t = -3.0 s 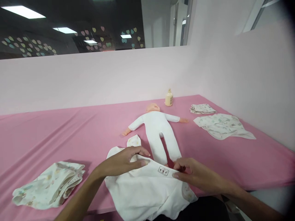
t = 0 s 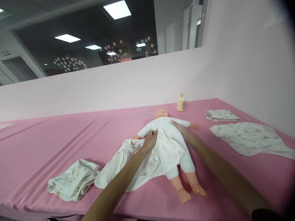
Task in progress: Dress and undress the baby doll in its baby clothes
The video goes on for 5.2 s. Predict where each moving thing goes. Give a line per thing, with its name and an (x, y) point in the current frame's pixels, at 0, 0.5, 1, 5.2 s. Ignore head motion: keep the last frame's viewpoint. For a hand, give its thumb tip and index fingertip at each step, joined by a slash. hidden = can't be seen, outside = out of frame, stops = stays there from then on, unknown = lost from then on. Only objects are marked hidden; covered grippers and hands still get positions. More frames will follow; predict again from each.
baby doll with white cloth body: hidden (170, 133) (183, 122) hidden
white printed long-sleeved baby shirt: (143, 160) (141, 159) (137, 161) (144, 149)
left hand: (157, 130)/(157, 134) (154, 131)/(156, 136) (165, 144)/(163, 136) unknown

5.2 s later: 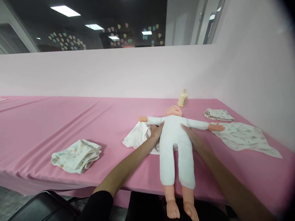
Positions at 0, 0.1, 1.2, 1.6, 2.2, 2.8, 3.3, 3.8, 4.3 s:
baby doll with white cloth body: hidden (174, 136) (175, 131) (175, 131) (177, 133) (175, 135) (171, 131) (172, 130) (168, 131)
white printed long-sleeved baby shirt: (144, 136) (144, 136) (148, 141) (143, 134) (155, 136) (155, 135) (157, 123) (181, 135) (188, 131)

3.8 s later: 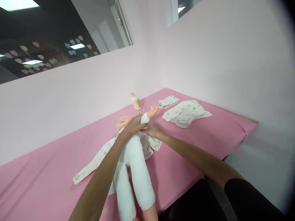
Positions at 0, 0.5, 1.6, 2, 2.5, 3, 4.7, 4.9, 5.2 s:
baby doll with white cloth body: (128, 149) (125, 152) (124, 156) (124, 155) stops
white printed long-sleeved baby shirt: (145, 142) (147, 137) (146, 143) (147, 139) (148, 145) (149, 135) (142, 139) (142, 141) (140, 143)
left hand: (147, 123)/(144, 122) (142, 127)/(140, 124) (147, 127)/(146, 120) (147, 129)/(148, 121) (152, 124)/(147, 123) (149, 121)/(145, 123) unknown
right hand: (145, 131)/(147, 131) (157, 117)/(158, 119) (156, 142)/(153, 141) (165, 115)/(163, 113) (145, 130)/(146, 130) (152, 115)/(153, 113) (142, 136)/(141, 131) (149, 148)/(150, 139) (148, 147)/(152, 149)

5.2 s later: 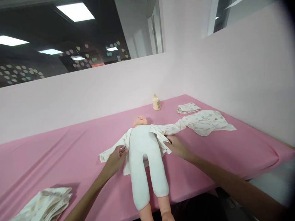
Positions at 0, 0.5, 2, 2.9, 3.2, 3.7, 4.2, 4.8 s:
white printed long-sleeved baby shirt: (157, 139) (150, 137) (148, 141) (148, 140) (147, 140) (148, 138) (146, 137) (145, 137)
left hand: (127, 149)/(124, 146) (123, 151)/(123, 150) (131, 126)/(131, 127) (135, 127)/(137, 128) (135, 128)/(136, 129) (134, 126)/(137, 128) (137, 124)/(139, 126) (138, 124)/(141, 125)
right hand: (165, 143)/(168, 145) (156, 140)/(159, 136) (146, 123)/(147, 126) (148, 126)/(151, 126) (148, 125)/(151, 125) (141, 121)/(146, 124) (138, 121)/(141, 125) (138, 119)/(141, 125)

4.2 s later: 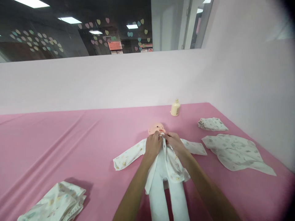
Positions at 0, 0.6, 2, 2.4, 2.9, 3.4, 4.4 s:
white printed long-sleeved baby shirt: (167, 156) (167, 156) (161, 153) (161, 154) (160, 152) (161, 151) (163, 154)
left hand: (158, 137)/(160, 138) (160, 136)/(161, 137) (159, 135)/(160, 139) (161, 137)/(162, 137) (158, 148)/(158, 151) (155, 148)/(155, 145) (162, 149)/(165, 147)
right hand: (162, 135)/(163, 139) (162, 133)/(164, 140) (163, 138)/(160, 133) (163, 145)/(162, 139) (167, 151)/(164, 151) (172, 149)/(168, 146) (167, 148)/(163, 148)

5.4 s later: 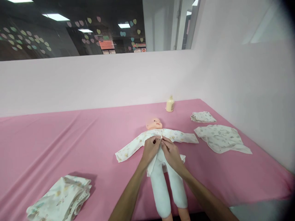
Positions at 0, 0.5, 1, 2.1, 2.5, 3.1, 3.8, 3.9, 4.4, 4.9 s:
left hand: (159, 140)/(162, 143) (158, 138)/(161, 143) (158, 137)/(159, 142) (160, 152)/(160, 152) (162, 154)/(163, 150) (163, 155)/(166, 154) (163, 154)/(165, 159) (163, 153)/(165, 159) (163, 150)/(165, 156) (163, 149)/(163, 156)
right hand: (163, 143)/(158, 138) (163, 145)/(159, 138) (162, 146)/(160, 137) (170, 151)/(167, 154) (169, 150)/(167, 154) (169, 154)/(163, 154) (169, 161)/(164, 150) stops

